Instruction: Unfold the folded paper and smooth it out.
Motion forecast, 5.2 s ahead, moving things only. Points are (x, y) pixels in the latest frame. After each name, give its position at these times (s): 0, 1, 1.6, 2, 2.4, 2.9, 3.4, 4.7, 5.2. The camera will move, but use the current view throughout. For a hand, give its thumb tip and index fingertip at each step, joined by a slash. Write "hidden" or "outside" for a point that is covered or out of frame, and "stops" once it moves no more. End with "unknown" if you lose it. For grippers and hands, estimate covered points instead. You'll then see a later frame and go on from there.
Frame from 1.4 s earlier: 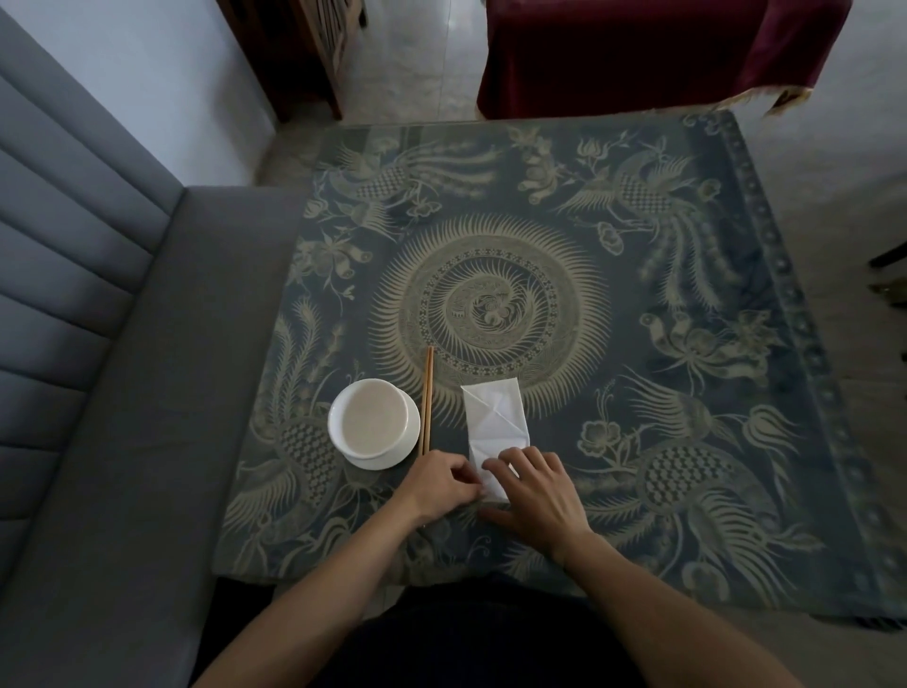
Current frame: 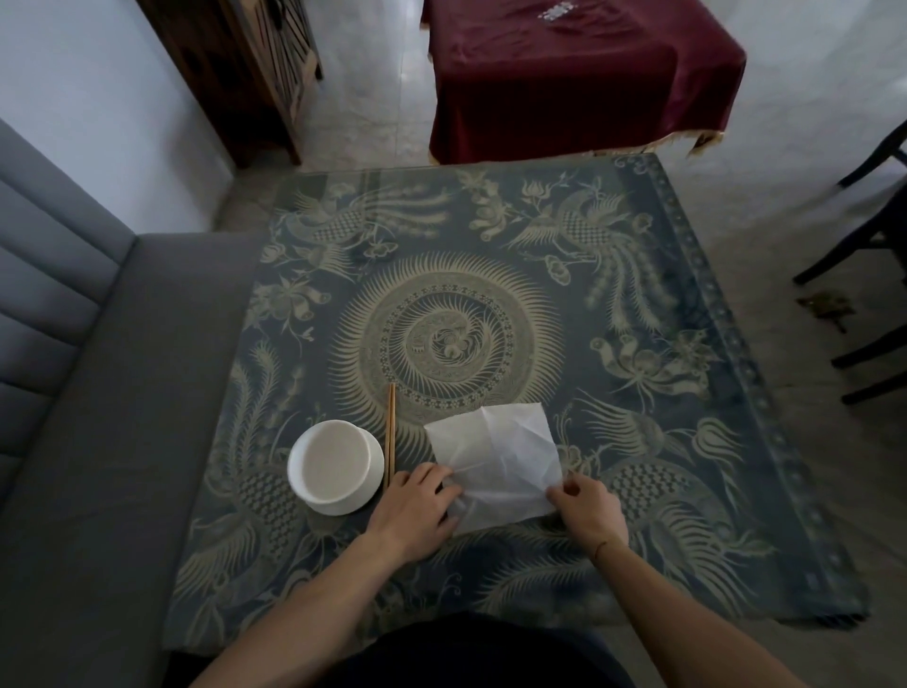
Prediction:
left hand: (458, 508)/(458, 483) (496, 478)/(489, 431) (488, 511)/(477, 419) (489, 511)/(477, 413) (497, 450)/(492, 416) (492, 468)/(479, 424) (497, 444)/(482, 406) (500, 496)/(479, 454) (476, 502)/(452, 460)
right hand: (552, 491)/(558, 504) (500, 487)/(509, 431) (511, 511)/(519, 411) (516, 505)/(527, 407) (506, 457)/(510, 421) (508, 472)/(533, 429) (506, 451)/(516, 411) (513, 502)/(536, 459) (534, 507)/(559, 461)

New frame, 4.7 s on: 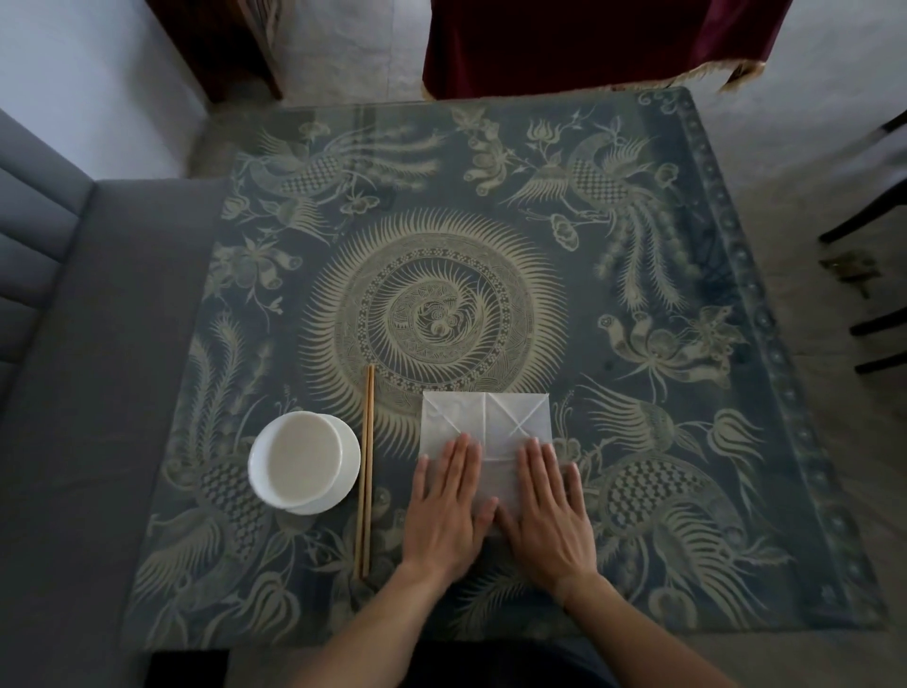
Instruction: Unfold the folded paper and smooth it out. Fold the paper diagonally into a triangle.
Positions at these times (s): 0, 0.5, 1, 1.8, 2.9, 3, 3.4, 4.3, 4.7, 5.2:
white paper napkin: (488, 457) (488, 464) (485, 464) (487, 464) (476, 445) (481, 441) (513, 440) (497, 455) (506, 465) (496, 468)
left hand: (489, 495)/(467, 446) (462, 501)/(437, 453) (445, 421)/(430, 394) (440, 401)/(436, 404) (461, 409)/(458, 402) (474, 420)/(472, 413) (513, 460)/(511, 455) (535, 507)/(532, 497) (472, 505)/(476, 477) (457, 536)/(438, 480)
right hand: (503, 502)/(530, 453) (526, 508)/(556, 456) (522, 508)/(523, 460) (525, 536)/(509, 483) (486, 513)/(480, 464) (485, 510)/(481, 460) (521, 515)/(511, 469) (566, 554)/(545, 514) (549, 481)/(539, 446) (524, 444)/(536, 394)

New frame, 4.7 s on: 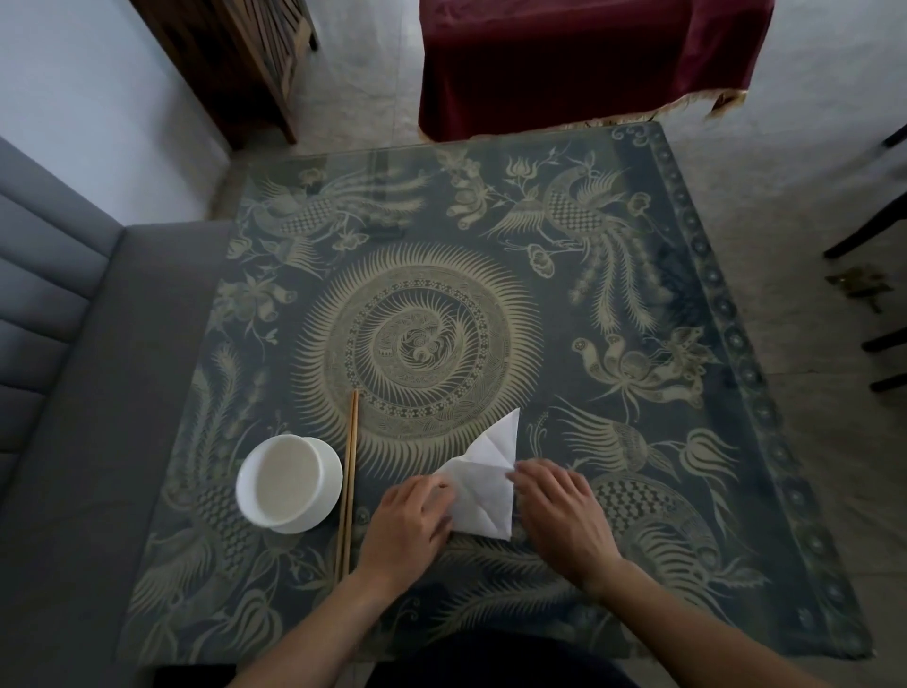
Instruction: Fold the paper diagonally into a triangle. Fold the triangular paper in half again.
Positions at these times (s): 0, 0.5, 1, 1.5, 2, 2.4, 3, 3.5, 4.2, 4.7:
left hand: (447, 525)/(450, 497) (433, 556)/(416, 500) (439, 538)/(423, 482) (474, 520)/(453, 469) (444, 535)/(428, 484) (463, 523)/(445, 472) (451, 530)/(432, 482) (440, 539)/(421, 490) (519, 419)/(510, 405) (516, 421)/(518, 414)
right hand: (519, 501)/(510, 467) (496, 465)/(511, 416) (490, 468)/(504, 414) (456, 507)/(478, 440) (502, 448)/(513, 398) (479, 471)/(490, 419) (468, 499)/(488, 440) (476, 506)/(509, 434) (492, 547)/(484, 504) (492, 542)/(485, 496)

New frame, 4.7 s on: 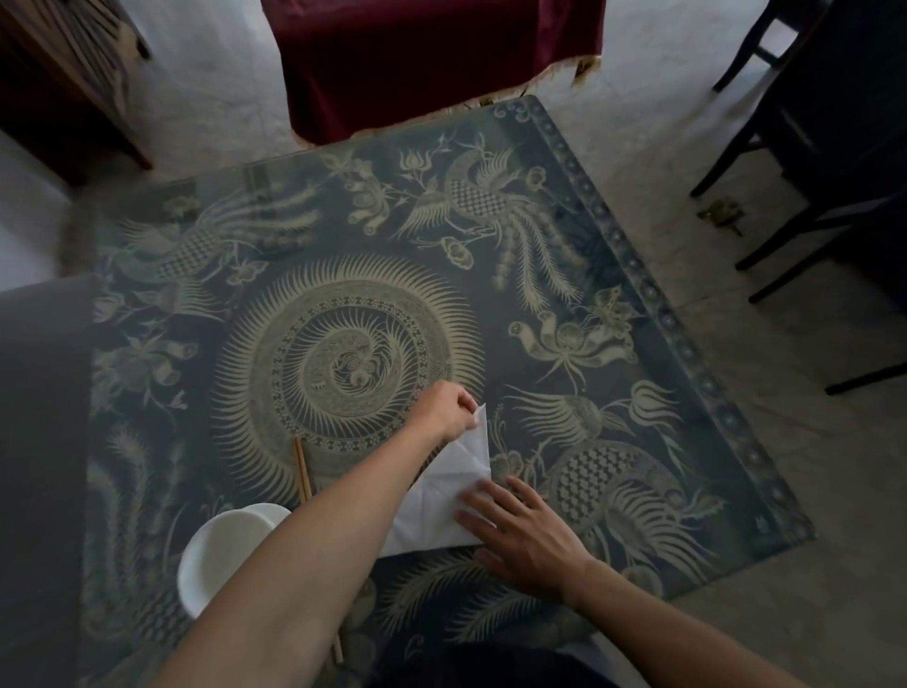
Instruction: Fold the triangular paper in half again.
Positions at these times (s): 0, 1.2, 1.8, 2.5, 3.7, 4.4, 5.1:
white paper napkin: (445, 496) (457, 492) (455, 495) (448, 497) (454, 496) (455, 497) (466, 492)
left hand: (474, 422)/(474, 415) (448, 470)/(449, 463) (422, 527)/(421, 521) (405, 527)/(415, 508) (435, 543)/(410, 489) (457, 507)/(440, 456) (456, 506)/(438, 456)
right hand: (481, 553)/(462, 508) (492, 538)/(476, 501) (503, 542)/(489, 507) (507, 533)/(481, 496) (504, 538)/(499, 476) (455, 520)/(459, 458) (503, 526)/(505, 468)

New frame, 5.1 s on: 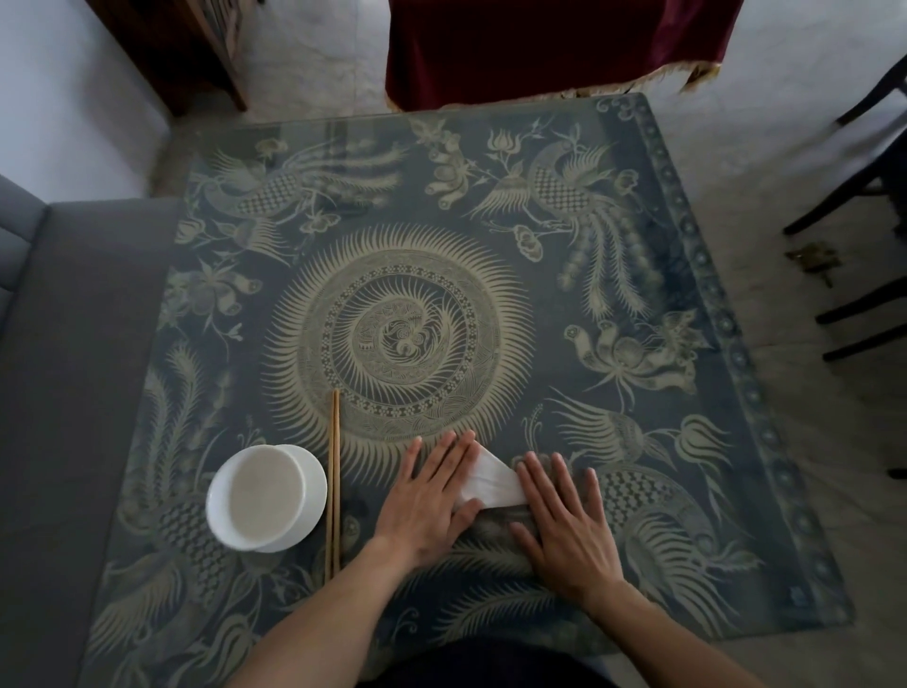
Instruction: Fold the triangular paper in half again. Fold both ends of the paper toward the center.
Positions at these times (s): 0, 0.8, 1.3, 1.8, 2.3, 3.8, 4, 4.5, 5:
white paper napkin: (488, 482) (471, 486) (459, 485) (461, 484) (474, 480) (477, 489) (479, 482) (469, 464) (464, 470)
left hand: (476, 493)/(467, 440) (465, 517)/(455, 461) (428, 546)/(419, 495) (448, 545)/(435, 491) (445, 543)/(432, 489) (485, 455)/(492, 450) (487, 453)/(486, 444) (453, 463)/(442, 448) (440, 459)/(438, 451)
right hand: (518, 525)/(532, 468) (473, 507)/(478, 452) (472, 507)/(478, 451) (471, 515)/(478, 454) (512, 528)/(521, 475) (512, 489)/(523, 466) (509, 468)/(524, 433) (481, 455)/(488, 451) (475, 459)/(486, 443)

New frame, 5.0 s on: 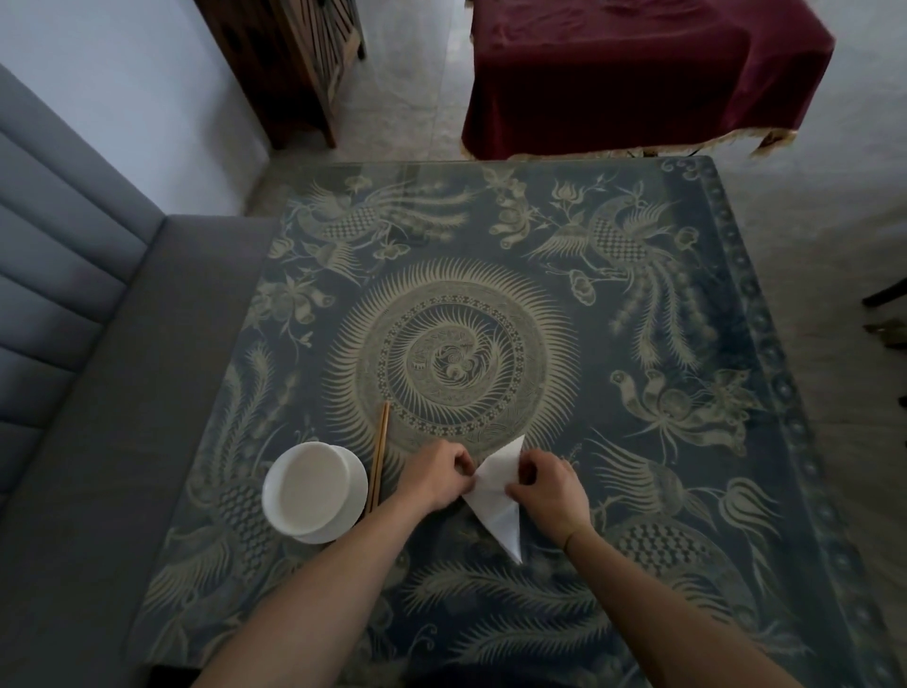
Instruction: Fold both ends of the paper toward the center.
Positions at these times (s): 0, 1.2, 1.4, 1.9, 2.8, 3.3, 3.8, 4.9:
white paper napkin: (497, 496) (500, 517) (493, 513) (494, 513) (491, 511) (495, 509) (496, 516) (504, 514)
left hand: (475, 482)/(474, 474) (463, 530)/(479, 503) (471, 575)/(487, 520) (479, 567)/(481, 503) (464, 544)/(454, 491) (465, 547)/(463, 497) (464, 545)/(463, 496) (493, 520)/(513, 474)
right hand: (509, 487)/(522, 473) (533, 540)/(514, 502) (514, 570)/(505, 518) (508, 578)/(511, 513) (513, 571)/(509, 515) (475, 556)/(478, 496) (524, 550)/(523, 499) (531, 607)/(525, 556)

